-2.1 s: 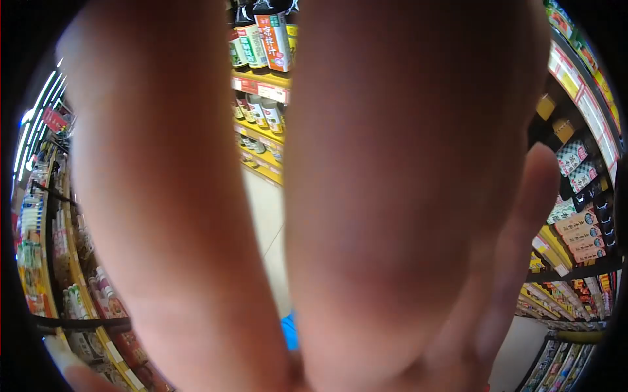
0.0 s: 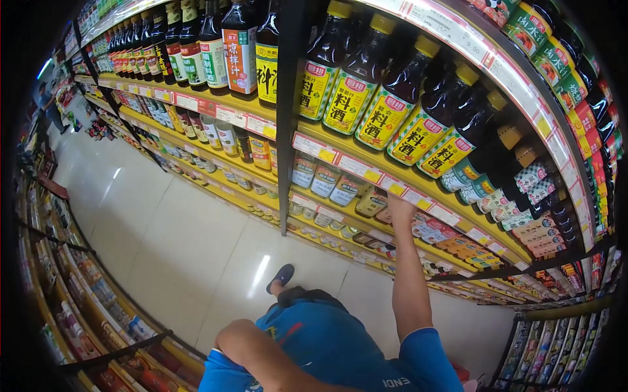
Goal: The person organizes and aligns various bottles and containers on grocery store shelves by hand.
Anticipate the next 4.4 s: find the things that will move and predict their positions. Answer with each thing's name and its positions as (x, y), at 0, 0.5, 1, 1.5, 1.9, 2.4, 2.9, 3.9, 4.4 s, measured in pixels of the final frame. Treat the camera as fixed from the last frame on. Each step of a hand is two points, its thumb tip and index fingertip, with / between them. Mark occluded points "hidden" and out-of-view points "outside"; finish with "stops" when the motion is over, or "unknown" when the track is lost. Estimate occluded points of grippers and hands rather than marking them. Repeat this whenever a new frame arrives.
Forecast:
right hand: (388, 184)/(400, 177) (382, 184)/(389, 177) (381, 179)/(393, 170) (381, 179)/(393, 172) (384, 183)/(395, 178) (422, 204)/(426, 204) (416, 195)/(425, 190) (412, 193)/(423, 187) (403, 189)/(416, 184)

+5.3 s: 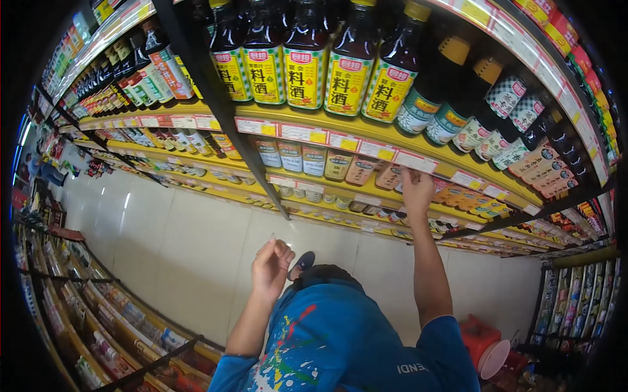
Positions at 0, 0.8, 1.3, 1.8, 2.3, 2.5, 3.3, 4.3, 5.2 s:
bottle with pale blue and red label: hidden hidden hidden hidden (426, 191) (425, 191) (425, 191) hidden (454, 193)
left hand: (270, 238)/(275, 256) (261, 301)/(261, 305) (257, 299)/(260, 305) (261, 303)/(263, 309) (261, 295)/(264, 302) unknown
right hand: (404, 168)/(409, 169) (407, 154)/(415, 150) (397, 153)/(406, 148) (402, 155)/(410, 151) (433, 167)/(439, 168) (431, 163)/(441, 160) (425, 158)/(435, 153) (431, 177)/(436, 177) (438, 293)/(439, 295)

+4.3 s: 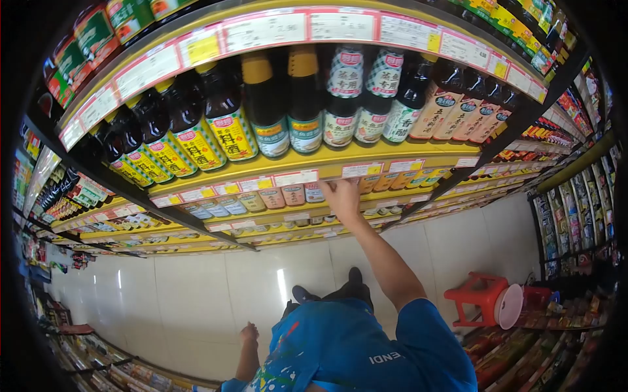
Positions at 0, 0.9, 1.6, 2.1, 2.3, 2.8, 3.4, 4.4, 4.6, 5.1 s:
bottle with pale blue and red label: hidden (355, 187) (352, 195) (345, 194) (345, 194) (343, 195) (341, 194) (339, 195) (341, 194) (345, 194)
left hand: (251, 321)/(256, 324) (364, 180)/(357, 173) (358, 170)/(353, 159) (347, 170)/(344, 158) (344, 168)/(343, 157) (340, 168)/(338, 159) (342, 170)/(337, 161) (338, 170)/(333, 161) (340, 170)/(336, 160) (345, 170)/(339, 162)
right hand: (323, 182)/(330, 179) (412, 273)/(414, 275) (413, 279)/(415, 281) stops

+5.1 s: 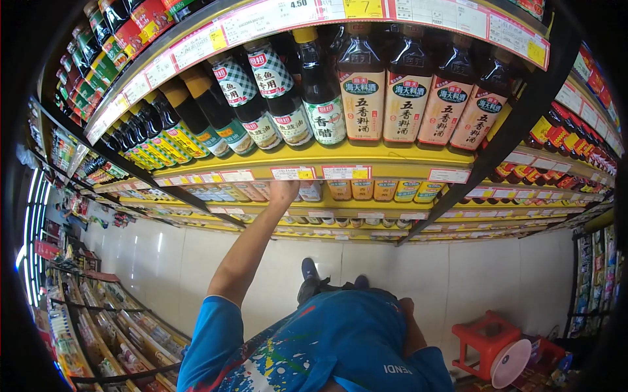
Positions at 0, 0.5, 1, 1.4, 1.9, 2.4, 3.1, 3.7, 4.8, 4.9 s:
bottle with pale blue and red label: (310, 190) (310, 190) (310, 190) (310, 190) (310, 190) (310, 190) (321, 194) (324, 194) (317, 196) (317, 197)
left hand: (298, 172)/(294, 164) (299, 179)/(299, 170) (297, 174)/(296, 166) (294, 174)/(294, 164) (294, 173)/(292, 164) (294, 173)/(293, 166) (333, 181)/(332, 166) (335, 173)/(335, 160) (320, 173)/(322, 162) (320, 172)/(322, 162)

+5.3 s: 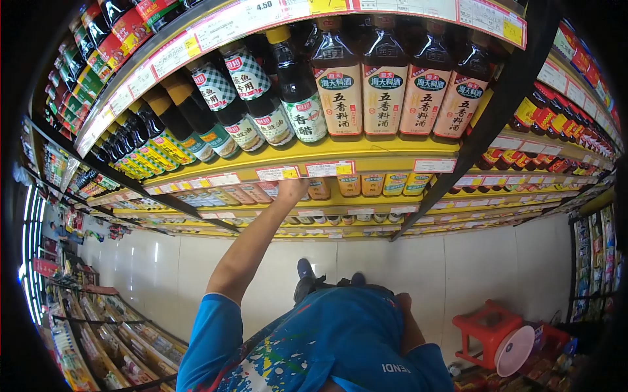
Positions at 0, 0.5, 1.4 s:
left hand: (306, 172)/(308, 163) (324, 173)/(325, 160) (338, 170)/(337, 158)

